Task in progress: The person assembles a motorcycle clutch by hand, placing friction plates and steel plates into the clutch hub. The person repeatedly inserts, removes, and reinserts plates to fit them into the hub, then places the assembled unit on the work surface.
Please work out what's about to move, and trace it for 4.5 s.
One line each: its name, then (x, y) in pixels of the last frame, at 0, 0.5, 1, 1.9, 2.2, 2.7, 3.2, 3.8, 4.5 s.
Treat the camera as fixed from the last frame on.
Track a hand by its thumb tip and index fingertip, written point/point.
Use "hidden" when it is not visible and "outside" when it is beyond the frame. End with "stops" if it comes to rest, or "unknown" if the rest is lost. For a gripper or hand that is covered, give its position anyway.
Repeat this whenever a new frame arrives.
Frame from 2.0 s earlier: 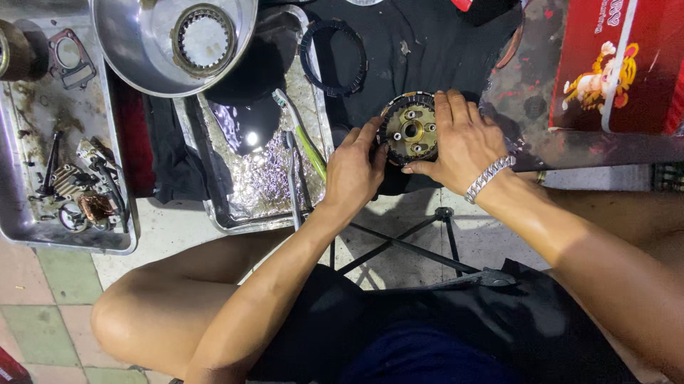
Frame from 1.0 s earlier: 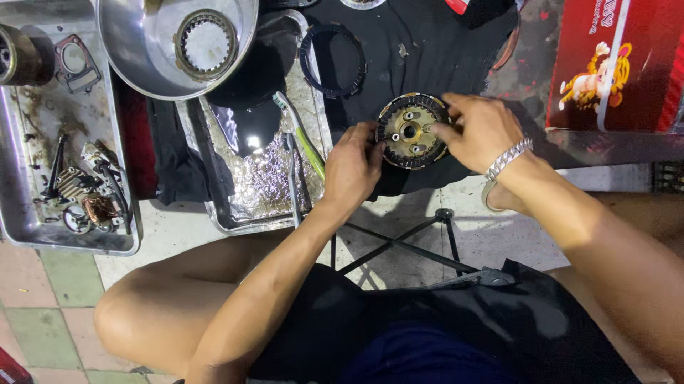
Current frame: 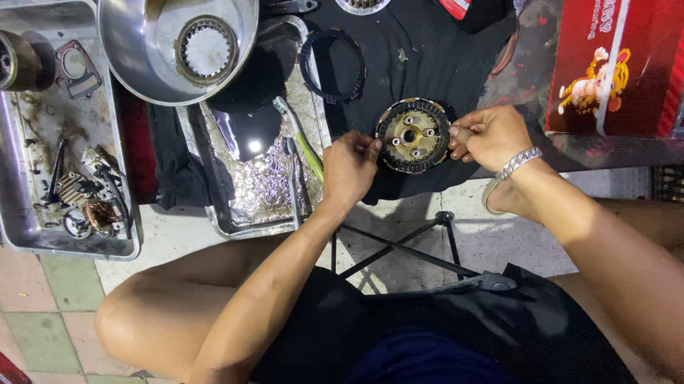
left hand: (378, 143)/(373, 147) (375, 142)/(371, 145) (375, 143)/(372, 146) (376, 139)/(368, 143) (377, 141)/(370, 146) (380, 138)/(370, 144) (383, 140)/(372, 144) (381, 141)/(371, 145) (382, 138)/(375, 128)
right hand: (453, 130)/(450, 133) (454, 133)/(452, 133) (454, 131)/(452, 131) (453, 135)/(458, 121) (452, 134)/(452, 125) (449, 141)/(453, 133) (446, 130)/(455, 119) (445, 134)/(447, 115) (446, 135)/(455, 125)

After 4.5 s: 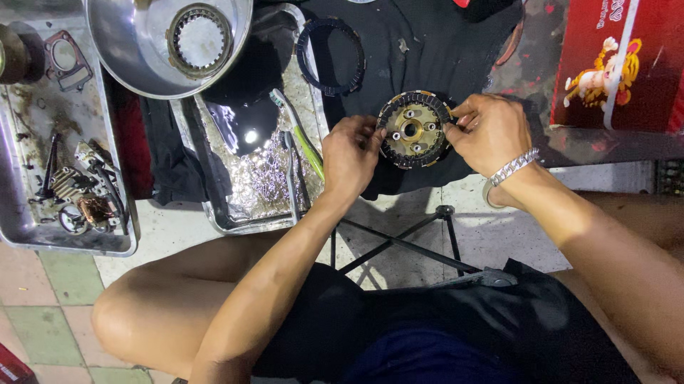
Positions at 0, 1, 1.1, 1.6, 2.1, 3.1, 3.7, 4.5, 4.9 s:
left hand: (383, 131)/(376, 120) (383, 126)/(374, 121) (384, 132)/(375, 123) (391, 158)/(376, 118) (393, 160)/(372, 112) (380, 134)/(374, 114) (384, 131)/(375, 118) (404, 115)/(400, 104) (402, 114)/(397, 102)
right hand: (449, 128)/(458, 118) (446, 123)/(457, 114) (446, 122)/(457, 113) (438, 152)/(458, 136) (427, 163)/(456, 134) (447, 126)/(449, 130) (439, 114)/(448, 108) (427, 113)/(427, 105) (424, 115)/(427, 103)

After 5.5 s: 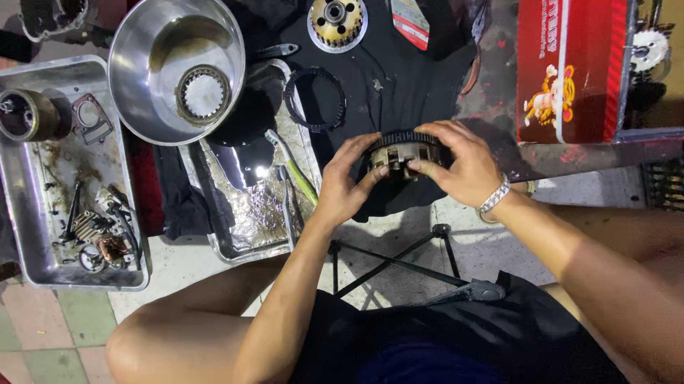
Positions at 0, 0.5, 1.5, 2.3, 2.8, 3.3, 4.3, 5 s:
black ring-shaped clutch friction plate: (403, 144) (409, 161) stops
left hand: (388, 172)/(379, 136) (386, 154)/(373, 146) (389, 159)/(369, 167) (374, 158)/(374, 163) (373, 157)/(369, 143) (375, 164)/(371, 147) (381, 164)/(374, 167) (377, 166)/(371, 148)
right hand: (414, 165)/(421, 133) (423, 143)/(426, 130) (430, 159)/(444, 151) (427, 159)/(431, 143) (434, 153)/(431, 128) (431, 151)/(432, 135) (426, 142)/(428, 129) (424, 138)/(430, 130)

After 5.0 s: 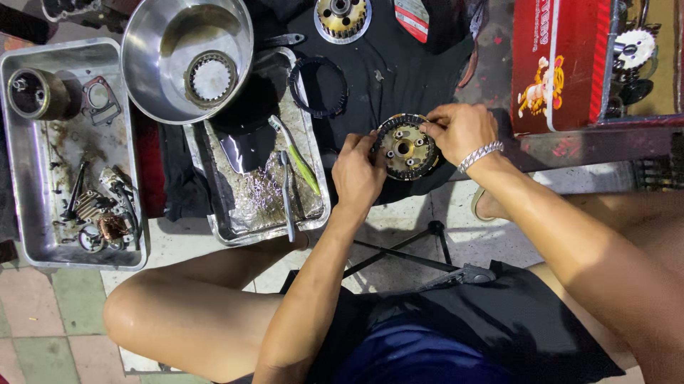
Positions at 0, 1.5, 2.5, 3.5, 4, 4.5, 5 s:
left hand: (379, 152)/(374, 134) (380, 140)/(380, 137) (376, 152)/(369, 159) (386, 158)/(375, 172) (383, 152)/(369, 156) (381, 145)/(371, 148) (381, 146)/(370, 149)
right hand: (424, 127)/(430, 120) (429, 120)/(430, 121) (430, 128)/(430, 111) (424, 134)/(425, 119) (429, 134)/(442, 132) (432, 142)/(444, 137) (430, 142)/(444, 138)

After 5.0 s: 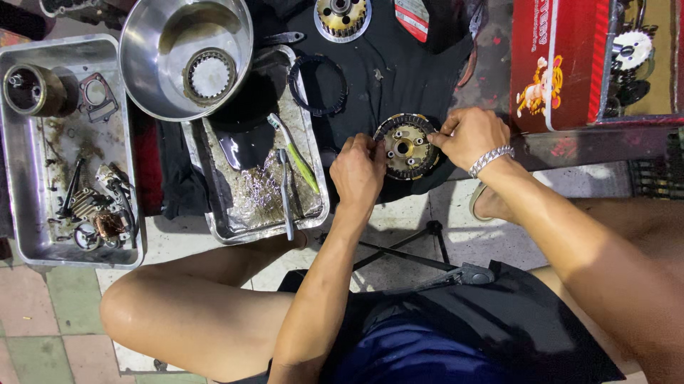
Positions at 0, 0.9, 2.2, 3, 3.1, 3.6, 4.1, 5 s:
right hand: (431, 140)/(445, 135) (425, 126)/(428, 119) (434, 136)/(440, 121) (434, 136)/(446, 132) (434, 135)/(446, 130) (442, 139)/(449, 141) (437, 131)/(445, 114) (434, 139)/(443, 120)

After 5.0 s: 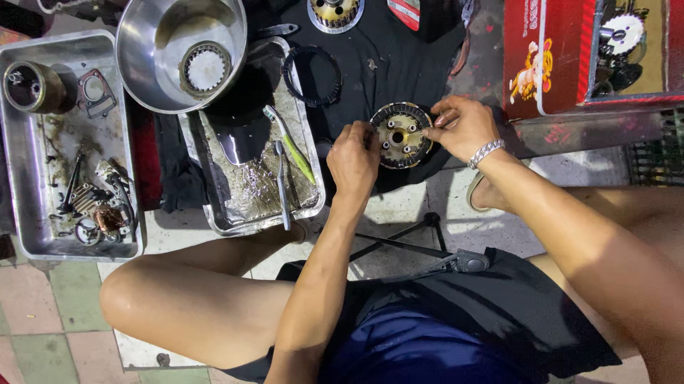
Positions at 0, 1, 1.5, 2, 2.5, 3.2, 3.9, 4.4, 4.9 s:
left hand: (375, 134)/(368, 130) (378, 118)/(371, 114) (383, 107)/(377, 108) (376, 145)/(368, 133) (377, 143)/(372, 133) (396, 170)/(366, 134) (381, 152)/(366, 151) stops
right hand: (426, 133)/(435, 114) (422, 125)/(427, 111) (419, 124)/(425, 109) (421, 124)/(425, 111) (422, 119)/(422, 111) (424, 138)/(427, 108) (425, 129)/(429, 111) stops

